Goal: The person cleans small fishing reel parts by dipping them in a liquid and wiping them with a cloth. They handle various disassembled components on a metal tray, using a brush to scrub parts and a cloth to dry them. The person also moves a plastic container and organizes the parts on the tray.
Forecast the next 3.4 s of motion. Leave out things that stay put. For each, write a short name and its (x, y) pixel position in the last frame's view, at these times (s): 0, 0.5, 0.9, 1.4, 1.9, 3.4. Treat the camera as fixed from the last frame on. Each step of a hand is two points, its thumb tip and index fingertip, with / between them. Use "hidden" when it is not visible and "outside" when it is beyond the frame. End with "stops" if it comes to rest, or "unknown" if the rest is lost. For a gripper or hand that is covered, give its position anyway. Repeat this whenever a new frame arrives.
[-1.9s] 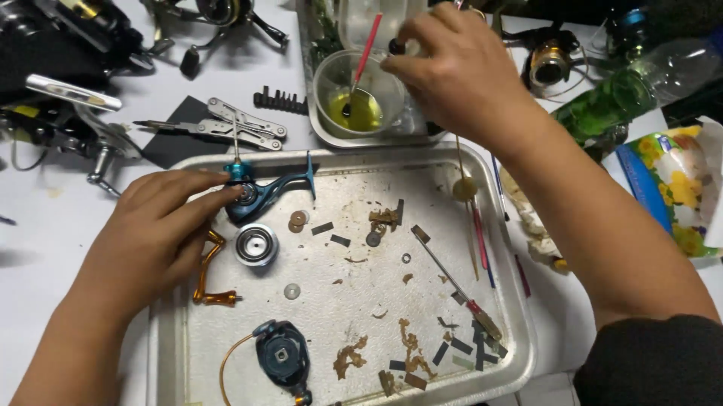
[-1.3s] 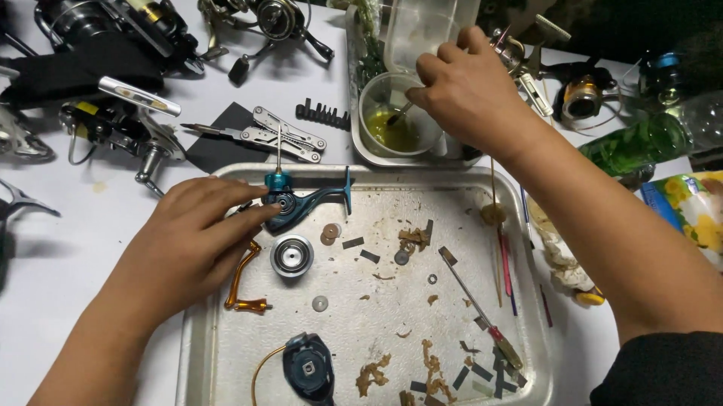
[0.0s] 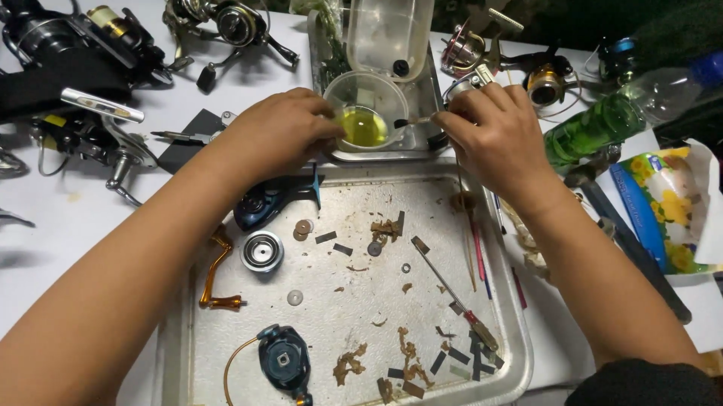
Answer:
red-handled brush: (427, 120) (430, 123) (430, 124) (426, 110) (435, 94) (568, 188)
left hand: (326, 149)/(338, 138) (325, 146)/(337, 137) (325, 147)/(337, 137) (327, 147)/(335, 139) (332, 143)/(350, 126) outside
right hand: (450, 115)/(443, 119) (454, 117)/(445, 124) (454, 121)/(445, 125) (448, 109)/(443, 110) (452, 94)/(455, 88) (567, 197)/(570, 189)

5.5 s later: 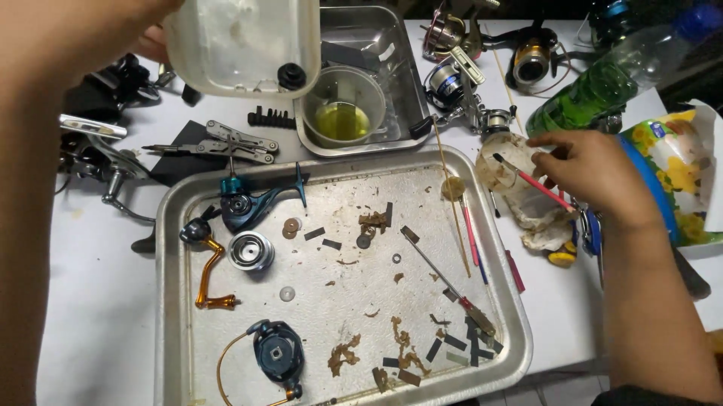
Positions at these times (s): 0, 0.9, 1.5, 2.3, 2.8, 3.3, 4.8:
red-handled brush: (535, 184) (535, 184) (535, 184) (535, 184) (535, 184) (535, 184) (358, 132)
rectangular clear plastic container: hidden (219, 77) (193, 91) (194, 94) (190, 97) (201, 95) (196, 101)
clear round cup of yellow liquid: (342, 106) (342, 106) (354, 84) (373, 87) (366, 70) stops
small round grease tub: (505, 161) (505, 161) (505, 161) (505, 161) (505, 161) (505, 161) (338, 117)
right hand: (539, 158)/(528, 147) (427, 102)/(428, 93) (399, 68)/(377, 64) (401, 58)/(376, 60) (388, 46)/(367, 36) (535, 60)/(538, 58) (377, 101)/(366, 78)

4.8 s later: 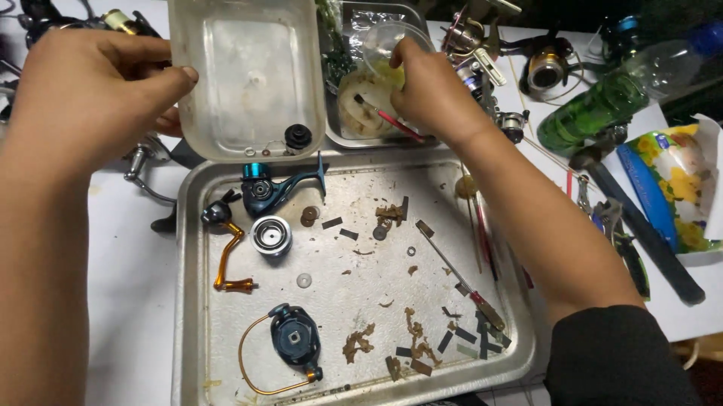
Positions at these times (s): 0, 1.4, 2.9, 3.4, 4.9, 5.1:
red-handled brush: (390, 118) (374, 128) stops
rectangular clear plastic container: (247, 73) (425, 123) (398, 325) stops
small round grease tub: (366, 105) (353, 113) stops
left hand: (180, 80)/(201, 73) (247, 147)/(247, 113) (242, 181)/(248, 160) (246, 181)/(249, 161) (199, 214)/(180, 151) (199, 209)/(173, 150)
right hand: (406, 91)/(396, 68) (470, 119)/(457, 107) (394, 278)/(376, 274) (497, 175)/(499, 156) (482, 190)/(484, 178) (483, 189)/(484, 178)

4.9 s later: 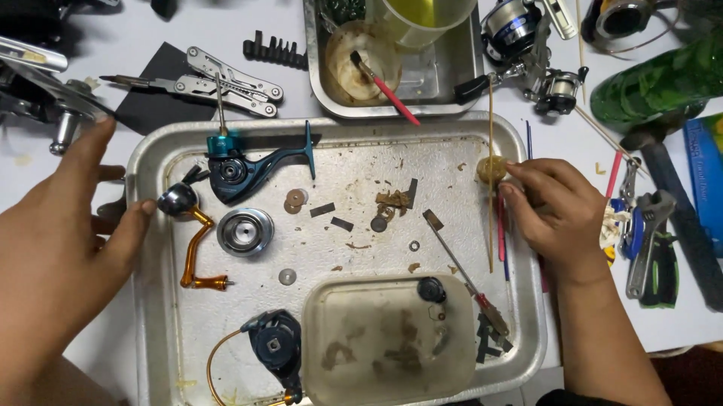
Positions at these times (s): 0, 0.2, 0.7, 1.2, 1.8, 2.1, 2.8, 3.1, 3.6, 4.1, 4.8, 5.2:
small round grease tub: (360, 61) (360, 61) (360, 61) (360, 61) (360, 61) (360, 61) (360, 61) (360, 61) (360, 61) (348, 56) (339, 64) (333, 73)
left hand: (145, 206)/(109, 122) (143, 200)/(99, 119) (147, 203)/(110, 117) (133, 197)/(91, 108) (130, 201)/(90, 109) (122, 198)/(91, 111) (120, 194)/(87, 116) (122, 196)/(97, 123) (102, 184)/(76, 104) (317, 126)/(334, 109) (314, 124)/(327, 116) (228, 118)/(250, 71)
right hand: (504, 181)/(510, 166) (506, 181)/(510, 166) (518, 180)/(522, 168) (529, 176)/(537, 164) (521, 175)/(528, 159) (516, 169)/(516, 149) (511, 173)/(516, 157) (514, 163)/(513, 147) (502, 156)/(506, 137) (517, 152)/(523, 128) (530, 151)/(538, 128) (529, 152)/(533, 130)

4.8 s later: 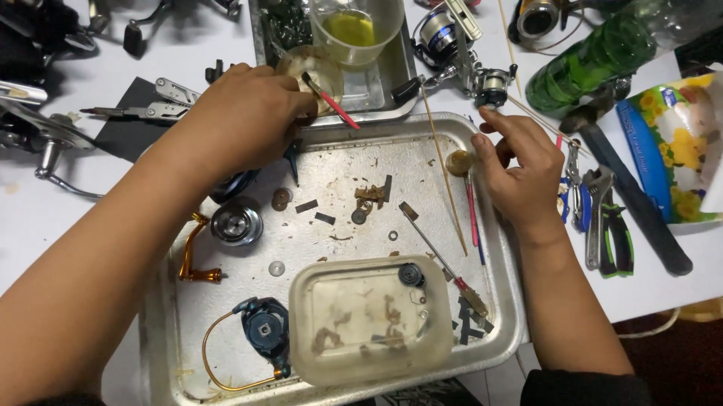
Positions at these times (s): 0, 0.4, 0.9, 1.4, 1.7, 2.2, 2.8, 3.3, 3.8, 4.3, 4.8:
wooden skewer: (444, 170) (444, 170) (444, 170) (442, 164) (462, 168) (420, 249) stops
dark grey washer: (359, 217) (359, 217) (359, 217) (359, 217) (359, 217) (359, 217) (359, 217) (359, 217) (360, 208) (362, 198) hidden
left hand: (292, 127)/(303, 120) (215, 117)/(232, 76) (161, 156)/(168, 135) (134, 164)/(139, 142) (125, 171)/(127, 143) (163, 182)/(160, 153) (133, 197)/(154, 155) (167, 195)/(165, 185) (157, 194)/(170, 179) (164, 208)/(177, 180) (193, 225)/(197, 192)
right hand: (477, 134)/(480, 114) (478, 136)/(478, 117) (470, 137)/(475, 119) (433, 167)/(447, 162) (459, 191)/(476, 194) (471, 218)/(485, 213) (449, 208)/(456, 202) (349, 201)/(341, 189) (359, 223)/(357, 218) (367, 205)/(362, 199) (294, 225)/(283, 240)

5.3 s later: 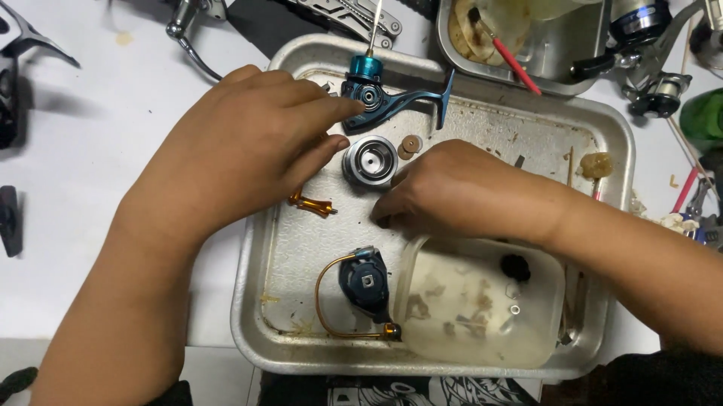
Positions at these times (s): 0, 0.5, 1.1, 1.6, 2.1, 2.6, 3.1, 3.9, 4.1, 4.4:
brown felt washer: (411, 143) (411, 143) (411, 143) (411, 143) (410, 143) (429, 138) (421, 142) (514, 181) (537, 181) (554, 145)
left hand: (340, 148)/(354, 110) (337, 144)/(354, 111) (332, 138)/(352, 111) (341, 149)/(358, 113) (359, 162)/(371, 124) (368, 195)/(395, 117) (371, 191)/(406, 109) (380, 211)/(417, 125) (419, 179)/(448, 125) (572, 184)/(611, 130)
right hand: (392, 229)/(394, 224) (400, 217)/(404, 219) (387, 156)/(385, 159) (455, 148)/(444, 137) (419, 156)/(421, 145) (440, 132)/(435, 138) (421, 147)/(420, 143) (524, 186)/(543, 190) (545, 185)/(566, 183) (576, 149)/(571, 149)

